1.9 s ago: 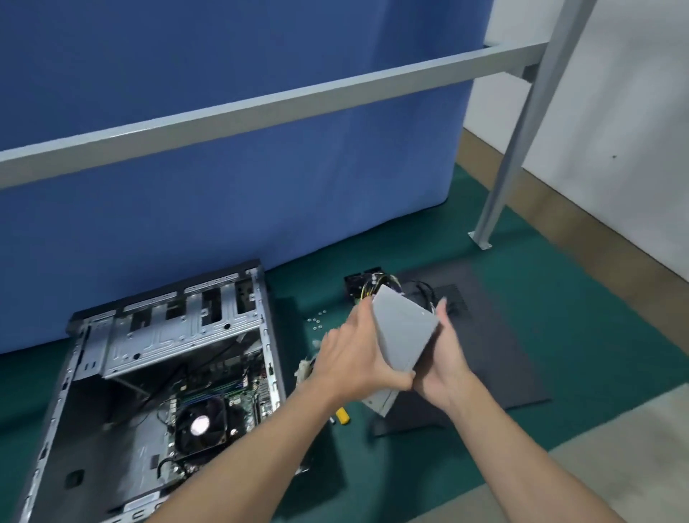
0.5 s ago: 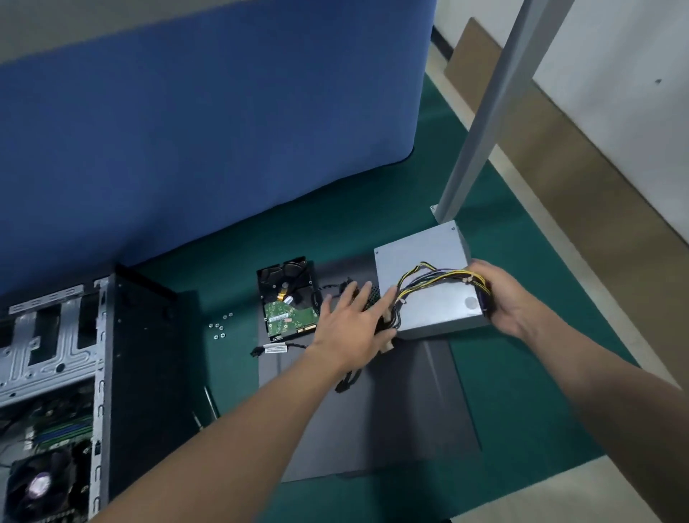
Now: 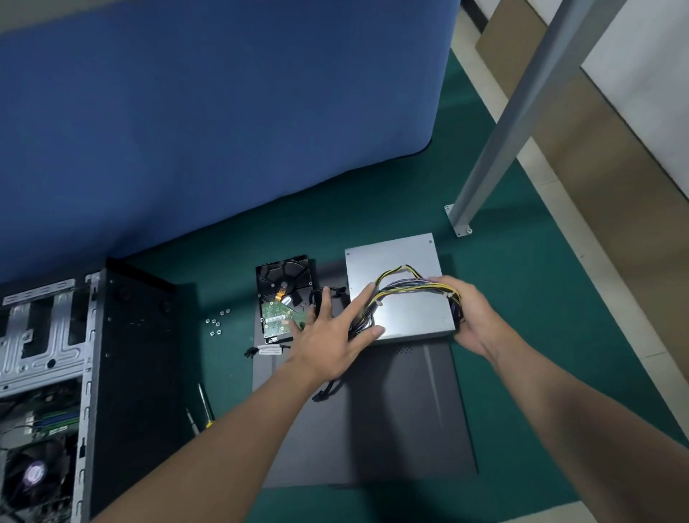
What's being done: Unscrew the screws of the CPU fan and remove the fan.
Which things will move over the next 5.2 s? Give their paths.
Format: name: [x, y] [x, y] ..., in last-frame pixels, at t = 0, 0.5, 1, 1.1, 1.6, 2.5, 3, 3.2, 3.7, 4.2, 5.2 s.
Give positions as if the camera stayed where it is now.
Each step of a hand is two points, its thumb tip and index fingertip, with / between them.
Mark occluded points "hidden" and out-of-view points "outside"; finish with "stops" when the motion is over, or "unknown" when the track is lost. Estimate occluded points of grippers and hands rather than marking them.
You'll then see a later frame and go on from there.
yellow-handled screwdriver: [207, 416] [207, 416] [207, 416] [207, 416] [213, 423] outside [49, 431] [50, 431] [46, 440] [34, 445] [7, 454]
left hand: [382, 326]/[371, 284] [374, 335]/[366, 291] [186, 439]/[185, 411] [140, 462]/[129, 432] outside/[101, 498] [72, 522]/outside [62, 501]/[23, 432] [77, 493]/[62, 415] [83, 475]/[84, 420] [80, 464]/[86, 423] [77, 467]/[80, 427]
right hand: [425, 282]/[418, 285] [449, 275]/[439, 279] [252, 424]/[253, 420] [228, 441]/[230, 436] [211, 439]/[227, 432] outside [10, 429]/[32, 435] [14, 428]/[35, 434] [24, 426]/[34, 437] outside outside

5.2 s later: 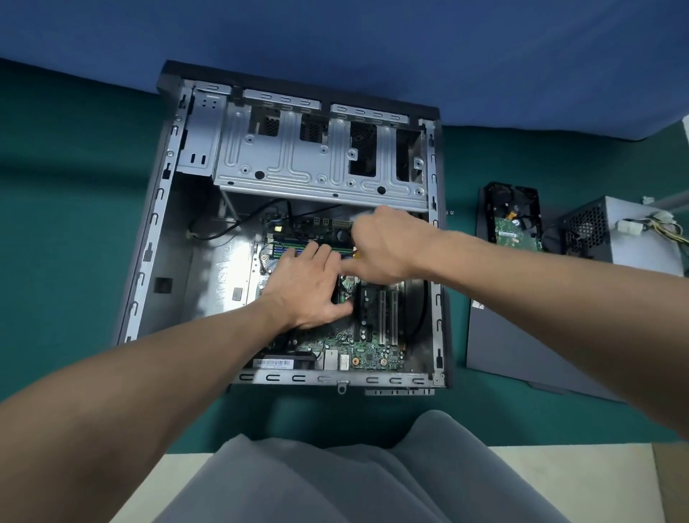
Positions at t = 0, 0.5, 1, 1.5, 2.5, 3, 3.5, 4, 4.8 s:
yellow-handled screwdriver: [354, 256] [352, 265] [362, 262] [370, 264] [352, 263] [362, 265] [354, 268] [354, 270] [351, 272]
left hand: [354, 296]/[326, 264] [357, 296]/[330, 261] [359, 297]/[327, 263] [348, 316]/[326, 266] stops
right hand: [340, 258]/[370, 260] [369, 246]/[383, 257] [370, 248]/[387, 258] [367, 247]/[365, 257] [361, 242]/[377, 247] [368, 248]/[371, 254] [350, 246]/[364, 258] [364, 259]/[370, 258] [365, 263]/[373, 261]

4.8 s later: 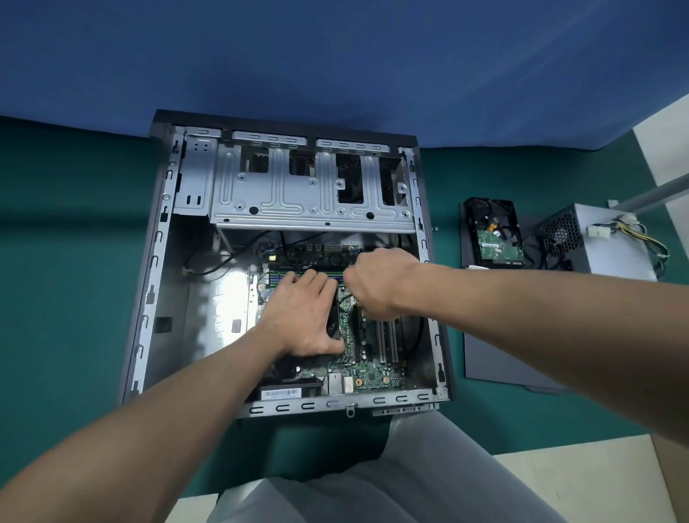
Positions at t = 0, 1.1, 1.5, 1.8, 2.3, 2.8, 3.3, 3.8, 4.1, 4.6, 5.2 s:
yellow-handled screwdriver: [349, 297] [367, 295] [373, 294] [349, 295] [358, 292] [366, 291] [373, 290] [373, 286] [373, 283] [360, 286] [345, 291]
right hand: [362, 286]/[369, 284] [343, 294]/[368, 287] [365, 292]/[366, 310] [363, 279]/[368, 287] [345, 277]/[352, 287] [353, 287]/[365, 291] [370, 283]/[367, 297] [355, 290]/[378, 296] [366, 275]/[367, 287] [332, 286]/[341, 286] [358, 274]/[367, 276]

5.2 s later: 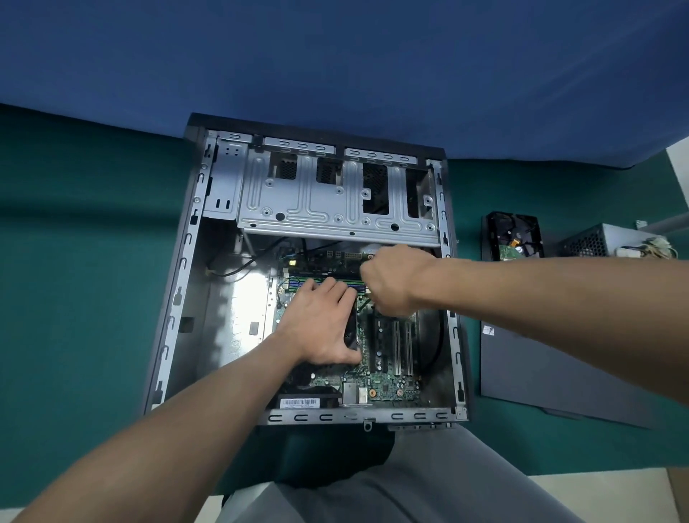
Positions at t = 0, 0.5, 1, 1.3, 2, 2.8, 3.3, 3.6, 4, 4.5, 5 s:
yellow-handled screwdriver: [367, 303] [385, 303] [377, 305] [371, 306] [369, 306] [369, 303] [374, 305] [377, 305] [380, 305] [376, 305] [372, 306]
right hand: [381, 286]/[391, 290] [389, 293]/[385, 305] [361, 283]/[372, 290] [385, 292]/[392, 301] [386, 289]/[391, 301] [378, 286]/[397, 291] [387, 295]/[384, 307] [360, 304]/[382, 307] [389, 296]/[384, 308] [359, 290]/[375, 292] [368, 297]/[394, 295]

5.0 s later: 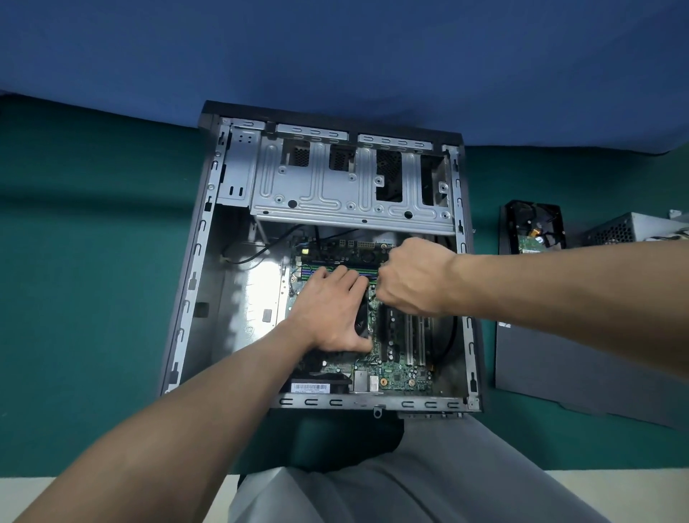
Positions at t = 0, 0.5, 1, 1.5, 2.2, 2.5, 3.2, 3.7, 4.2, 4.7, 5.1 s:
yellow-handled screwdriver: [383, 294] [378, 295] [401, 289] [391, 292] [376, 295] [396, 294] [396, 287] [392, 290] [389, 292] [386, 295] [383, 294]
right hand: [380, 286]/[406, 284] [389, 282]/[395, 291] [392, 279]/[394, 292] [374, 277]/[383, 284] [382, 281]/[398, 287] [398, 286]/[397, 300] [394, 282]/[389, 292] [377, 290]/[383, 292] [381, 281]/[402, 289] [394, 280]/[396, 291] [384, 293]/[397, 303]

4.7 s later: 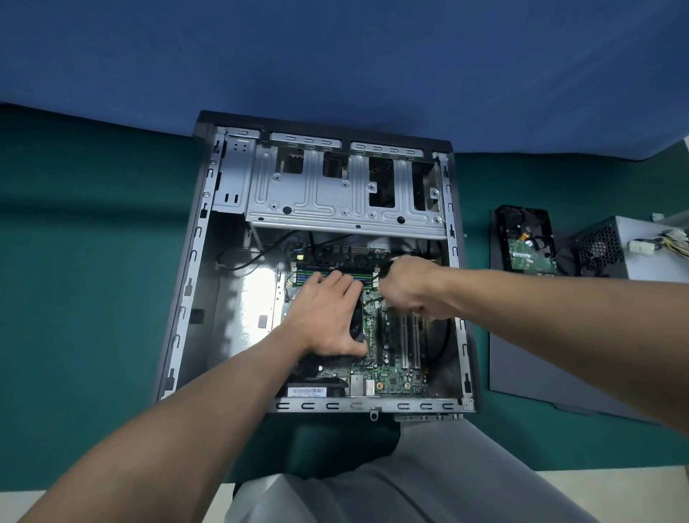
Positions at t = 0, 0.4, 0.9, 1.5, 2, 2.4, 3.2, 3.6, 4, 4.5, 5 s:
yellow-handled screwdriver: [380, 299] [378, 298] [375, 297] [379, 299] [397, 291] hidden hidden [377, 296] [395, 286] [387, 287] [379, 289]
right hand: [388, 284]/[390, 294] [378, 297]/[391, 307] [387, 279]/[398, 286] [390, 283]/[400, 294] [387, 281]/[389, 294] [380, 293]/[402, 301] [368, 277]/[382, 280] [390, 279]/[401, 286] [386, 278]/[388, 294] [364, 287]/[381, 292] [387, 280]/[403, 290]

